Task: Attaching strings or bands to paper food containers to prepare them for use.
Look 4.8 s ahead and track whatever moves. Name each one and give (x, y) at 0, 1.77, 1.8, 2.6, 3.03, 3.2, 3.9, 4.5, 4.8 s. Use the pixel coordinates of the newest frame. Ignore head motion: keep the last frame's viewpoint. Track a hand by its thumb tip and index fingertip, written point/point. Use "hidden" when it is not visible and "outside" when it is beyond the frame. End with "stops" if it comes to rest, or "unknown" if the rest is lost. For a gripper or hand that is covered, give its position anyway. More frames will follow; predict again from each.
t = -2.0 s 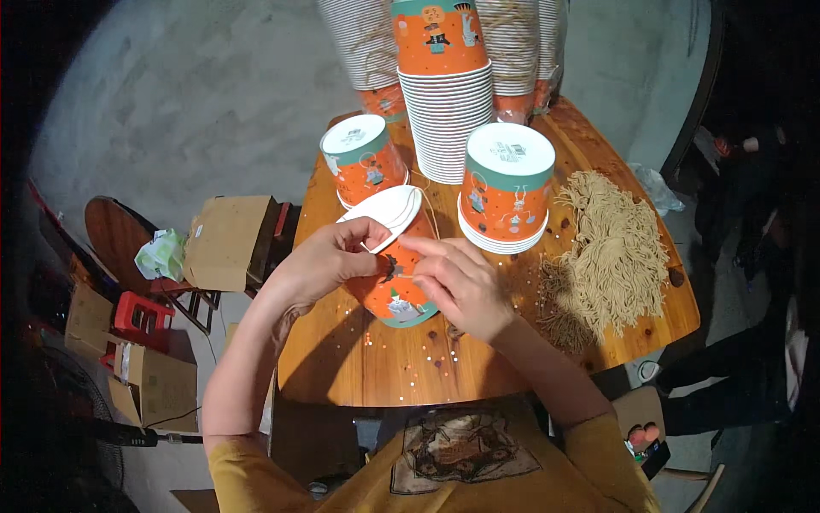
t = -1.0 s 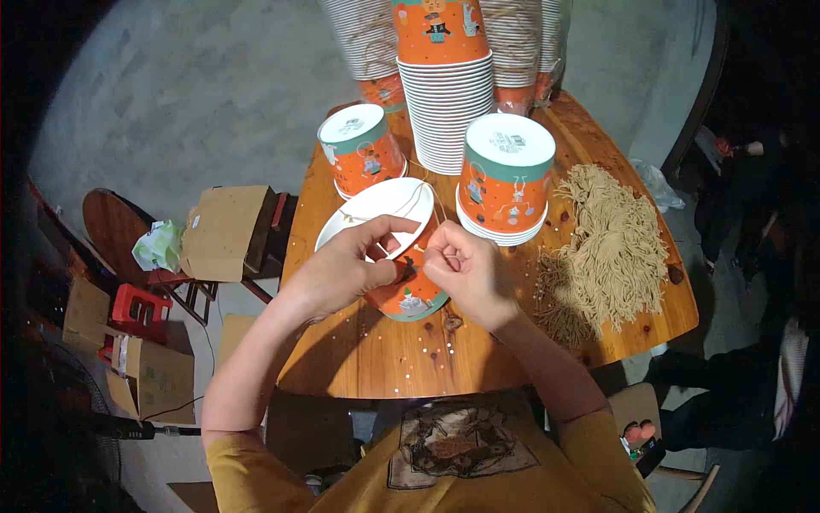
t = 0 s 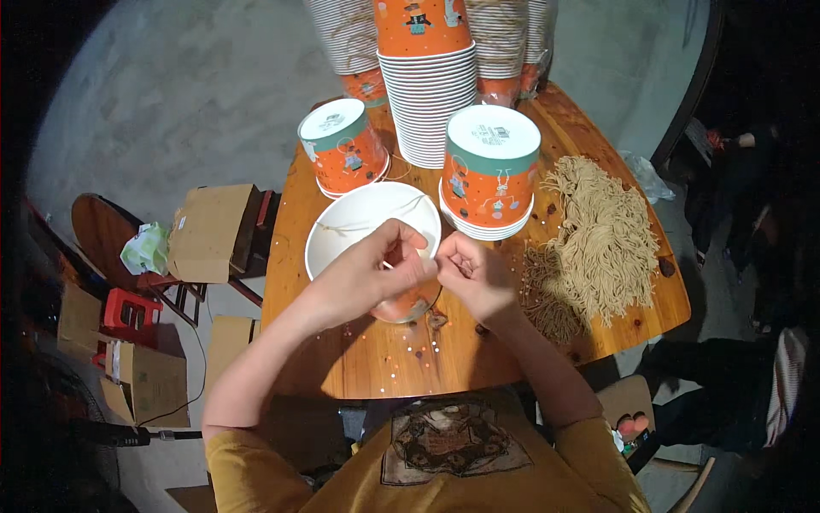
tan twine string: (422, 198) (436, 226) (436, 225) (423, 208) (424, 206) (424, 205) (428, 216) (430, 224) (437, 224)
left hand: (427, 265)/(418, 255) (426, 299)/(420, 271) (426, 295)/(417, 267) (402, 278)/(407, 247) (405, 277)/(408, 255) (411, 261)/(420, 260) (425, 263)/(421, 262) (413, 231)/(416, 231) (433, 248)/(435, 241)
right hand: (433, 266)/(437, 268) (446, 285)/(453, 282) (446, 284)/(454, 280) (423, 264)/(432, 257) (420, 266)/(429, 257) (428, 262)/(434, 257) (444, 267)/(446, 262) (455, 263)/(455, 252) (447, 267)/(450, 253)

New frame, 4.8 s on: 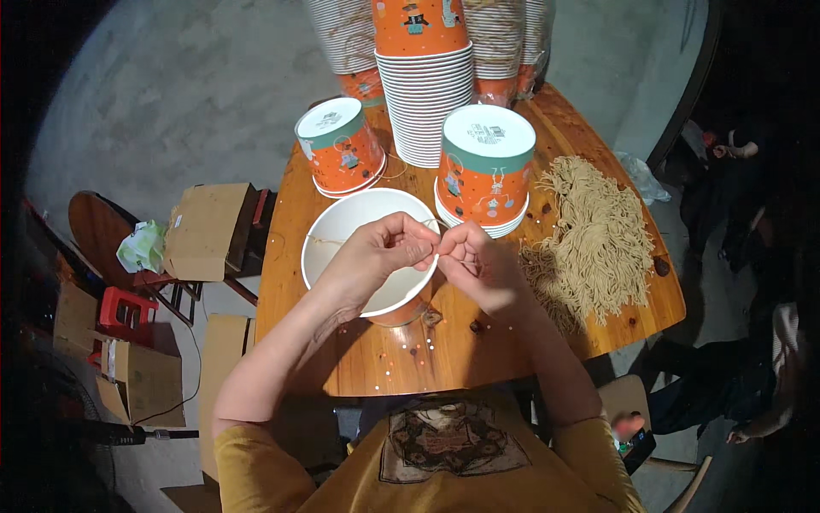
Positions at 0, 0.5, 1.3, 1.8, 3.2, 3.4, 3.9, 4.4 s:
tan twine string: (433, 222) (425, 229) (429, 226) (442, 233) (397, 242) (394, 245) (382, 248) (370, 234)
left hand: (429, 246)/(431, 240) (425, 249)/(431, 220) (423, 253)/(429, 245) (442, 285)/(427, 244) (372, 272)/(362, 282) (366, 267)/(356, 272) (353, 240)/(349, 225) (323, 248)/(319, 249)
right hand: (443, 265)/(445, 252) (445, 253)/(443, 241) (444, 219)/(436, 226) (472, 214)/(463, 213) (428, 251)/(427, 245) (420, 268)/(420, 260) (405, 247)/(408, 241) (422, 228)/(424, 227)

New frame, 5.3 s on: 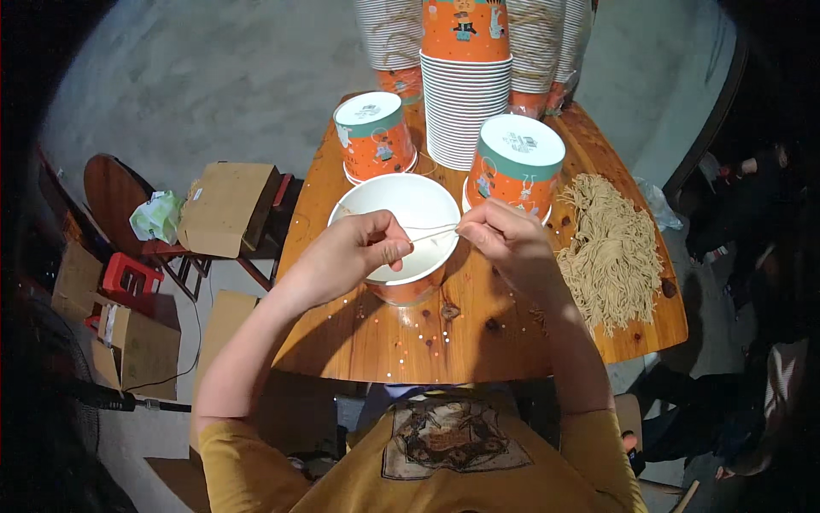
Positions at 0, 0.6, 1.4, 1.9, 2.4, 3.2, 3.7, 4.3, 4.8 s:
tan twine string: (428, 230) (442, 216) (458, 209) (457, 208) (453, 206) (445, 198) (446, 198) (450, 207) (437, 212)
left hand: (409, 245)/(404, 255) (432, 244)/(419, 236) (451, 224)/(440, 265) (451, 260)/(436, 265) (438, 264)/(426, 240) (411, 259)/(423, 231) (416, 258)/(425, 233) (435, 252)/(431, 253) (439, 256)/(441, 248)
right hand: (469, 227)/(471, 229) (466, 231)/(460, 210) (463, 249)/(464, 249) (458, 258)/(458, 256) (473, 261)/(480, 259) (440, 253)/(453, 251) (440, 253)/(452, 251) (448, 260)/(455, 257) (454, 259)/(461, 259)

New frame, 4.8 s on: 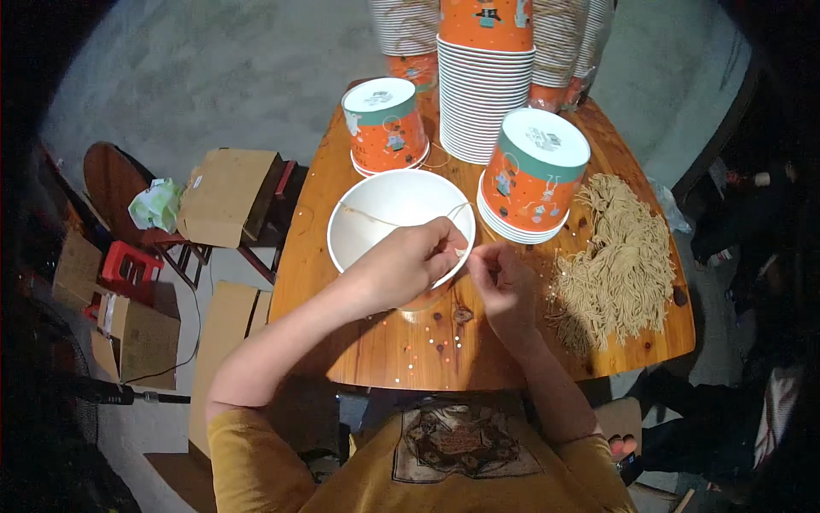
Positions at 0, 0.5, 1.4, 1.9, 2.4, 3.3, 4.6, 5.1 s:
tan twine string: (452, 210) (447, 217) (470, 218) (476, 220) (478, 224) (483, 226) (484, 236) (479, 235)
left hand: (453, 259)/(456, 249) (453, 262)/(457, 246) (452, 225)/(456, 225) (465, 224)/(468, 231) (479, 234)/(477, 237) (478, 234)/(482, 237) (476, 248)/(477, 239) (473, 250)/(466, 235)
right hand: (469, 261)/(476, 261) (472, 266)/(478, 262) (482, 246)/(486, 248) (482, 250)/(487, 253) (488, 227)/(482, 227) (490, 251)/(498, 250) (503, 241)/(499, 239) (484, 255)/(491, 248)

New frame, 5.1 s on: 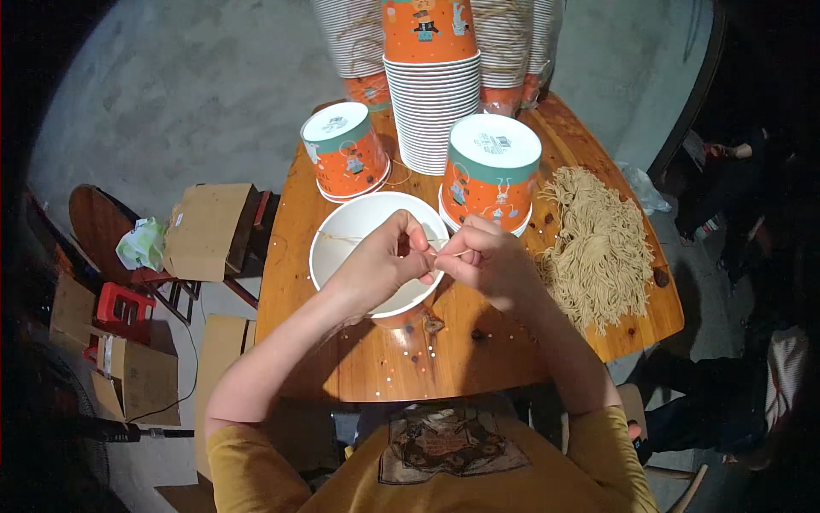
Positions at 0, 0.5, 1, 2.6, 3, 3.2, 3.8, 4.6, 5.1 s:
left hand: (431, 263)/(423, 248) (424, 257)/(424, 246) (430, 258)/(423, 257) (437, 257)/(427, 233) (437, 255)/(424, 231) (439, 255)/(425, 235) (443, 255)/(429, 239) (438, 264)/(429, 248) (432, 265)/(429, 263)
right hand: (443, 266)/(450, 258) (444, 262)/(452, 260) (441, 262)/(452, 258) (449, 259)/(458, 250) (461, 260)/(458, 248) (456, 259)/(456, 248) (457, 253)/(453, 254) (451, 256)/(454, 250) (450, 262)/(448, 255)

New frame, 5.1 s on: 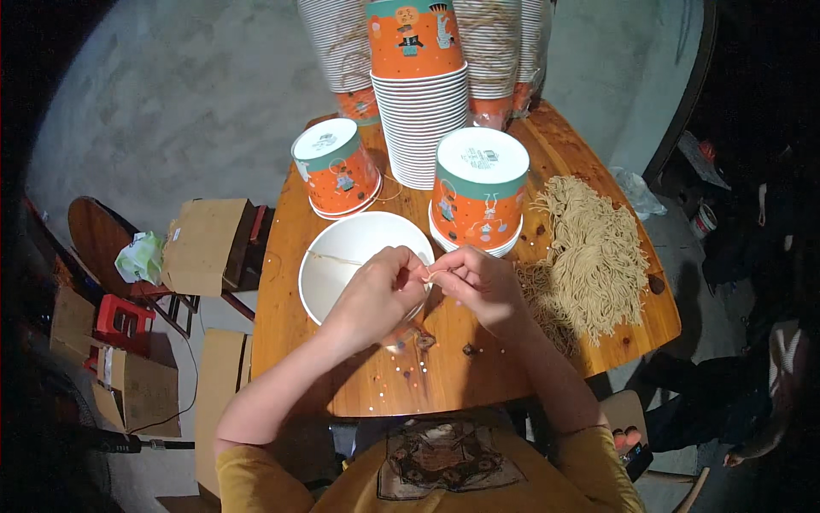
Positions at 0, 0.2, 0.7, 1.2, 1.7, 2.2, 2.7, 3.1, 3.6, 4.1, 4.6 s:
tan twine string: (427, 274) (428, 271) (428, 277) (424, 266) (433, 263) (434, 262) (432, 258) (433, 259) (432, 264) (417, 250) (384, 244)
left hand: (419, 283)/(417, 280) (421, 281)/(419, 281) (423, 275)/(417, 271) (419, 273)/(406, 266) (417, 278)/(410, 269) (415, 278)/(411, 271) (411, 286)/(411, 277) (418, 283)/(412, 275) (413, 275)/(405, 270) (414, 333)/(391, 321) (369, 330)/(367, 317)
right hand: (438, 279)/(436, 272) (440, 282)/(438, 273) (432, 287)/(432, 269) (428, 284)/(435, 274) (448, 287)/(453, 276) (455, 286)/(463, 279) (466, 273)/(460, 271) (437, 303)/(442, 275) (445, 293)/(451, 284) (471, 272)/(460, 262) (385, 274)/(391, 275)

